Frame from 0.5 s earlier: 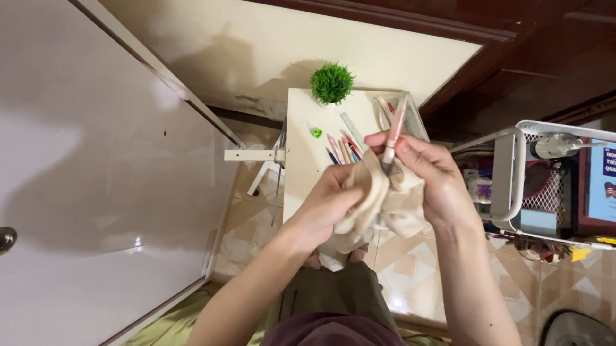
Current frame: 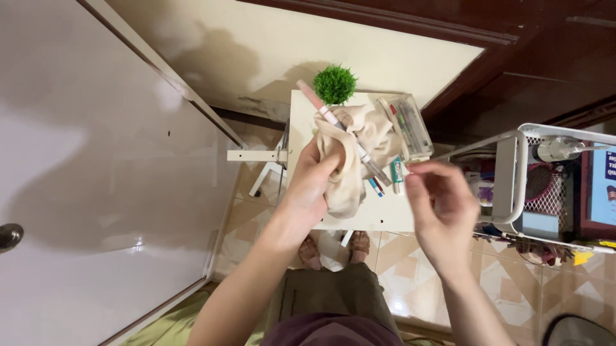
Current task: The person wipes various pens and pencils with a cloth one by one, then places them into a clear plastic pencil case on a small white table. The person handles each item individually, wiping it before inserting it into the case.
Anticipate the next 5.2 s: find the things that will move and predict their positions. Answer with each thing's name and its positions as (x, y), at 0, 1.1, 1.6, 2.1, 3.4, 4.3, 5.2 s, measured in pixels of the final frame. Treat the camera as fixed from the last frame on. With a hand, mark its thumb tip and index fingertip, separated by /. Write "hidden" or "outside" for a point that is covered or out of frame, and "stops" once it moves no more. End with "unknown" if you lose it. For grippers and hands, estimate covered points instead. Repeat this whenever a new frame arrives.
beige cloth: (350, 154) (362, 148) (366, 160) (358, 152) (324, 142) (214, 184) (215, 188)
peach and grey dual-tip marker: (345, 133) (365, 141) (354, 127) (359, 139) (358, 151) (321, 182) (313, 181)
left hand: (341, 147)/(346, 133) (351, 142)/(356, 133) (366, 148)/(366, 142) (348, 143)/(353, 133) (314, 133)/(319, 123) (196, 173)/(201, 167) (191, 179)/(198, 174)
right hand: (410, 180)/(414, 169) (394, 181)/(400, 166) (395, 178)/(389, 176) (408, 178)/(384, 184) (398, 184)/(393, 174) (327, 205)/(330, 203) (317, 202)/(324, 193)

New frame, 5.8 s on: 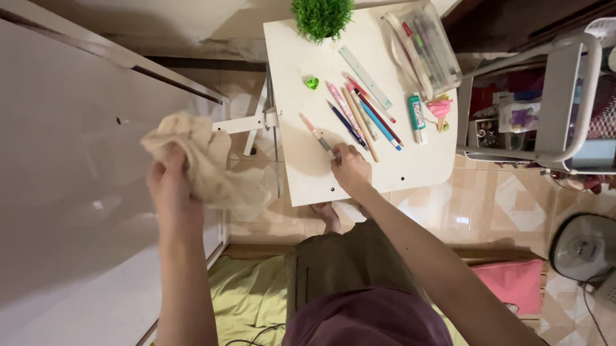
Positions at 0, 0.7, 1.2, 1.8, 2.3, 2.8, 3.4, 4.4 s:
beige cloth: (207, 163) (232, 125) (238, 132) (205, 131) (278, 119) (330, 82) (383, 121) (390, 162)
peach and grey dual-tip marker: (321, 139) (336, 134) (348, 124) (348, 124) hidden hidden hidden hidden
cream pen with pink cap: (364, 113) (364, 113) (369, 115) (382, 117) (347, 119) (349, 114) (365, 98) (406, 113)
left hand: (175, 146)/(182, 140) (225, 112)/(218, 108) (226, 117)/(222, 113) (179, 114)/(185, 111) (246, 108)/(250, 96) (305, 78)/(322, 77) (371, 120)/(376, 133) (349, 135)/(372, 130)
right hand: (333, 160)/(335, 152) (350, 162)/(355, 151) (381, 135)/(383, 131) (394, 144)/(386, 134) (374, 164)/(358, 148) (378, 162)/(358, 142) (395, 153)/(380, 156) (430, 78)/(407, 81)

